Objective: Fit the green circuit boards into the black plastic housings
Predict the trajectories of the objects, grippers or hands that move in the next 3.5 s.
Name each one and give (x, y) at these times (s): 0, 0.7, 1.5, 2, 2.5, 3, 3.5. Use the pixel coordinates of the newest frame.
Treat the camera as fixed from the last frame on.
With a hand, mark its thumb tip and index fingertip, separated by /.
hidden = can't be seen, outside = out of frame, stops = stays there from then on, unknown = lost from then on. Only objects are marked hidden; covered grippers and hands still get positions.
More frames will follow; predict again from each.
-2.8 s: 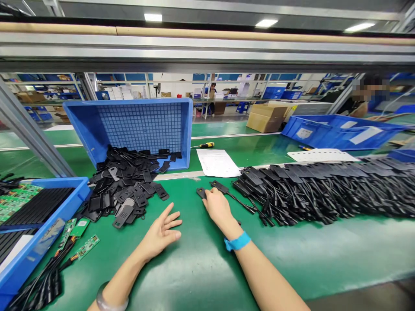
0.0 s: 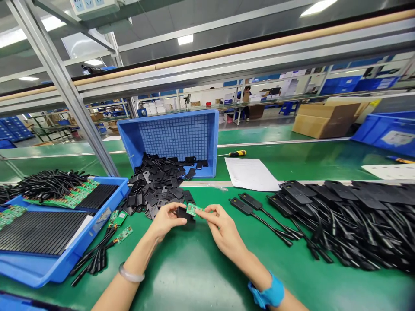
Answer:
green circuit board with two cables: (191, 209) (188, 216) (183, 219) (184, 220) (182, 221) (187, 221) (191, 224)
black plastic housing shell: (184, 215) (184, 215) (180, 218) (182, 218) (179, 219) (186, 220) (189, 225)
left hand: (186, 221)/(184, 207) (188, 219)/(188, 205) (184, 212)/(183, 210) (184, 213)/(182, 210) (182, 214)/(180, 212) (194, 220)/(193, 222) (195, 228)/(197, 232)
right hand: (209, 218)/(194, 211) (199, 223)/(191, 217) (192, 230)/(196, 236) (189, 228)/(194, 238) (190, 226)/(194, 237) (194, 222)/(193, 227) (195, 221)/(192, 224)

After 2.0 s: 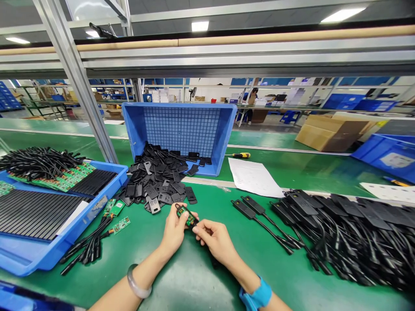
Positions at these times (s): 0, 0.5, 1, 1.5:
black plastic housing shell: (185, 215) (183, 216) (190, 217) (192, 223)
left hand: (189, 210)/(185, 206) (187, 211)/(183, 208) (198, 218)/(196, 220) (198, 226)/(199, 230)
right hand: (193, 226)/(196, 236) (193, 225)/(196, 236) (198, 220)/(196, 225) (199, 220)/(195, 222)

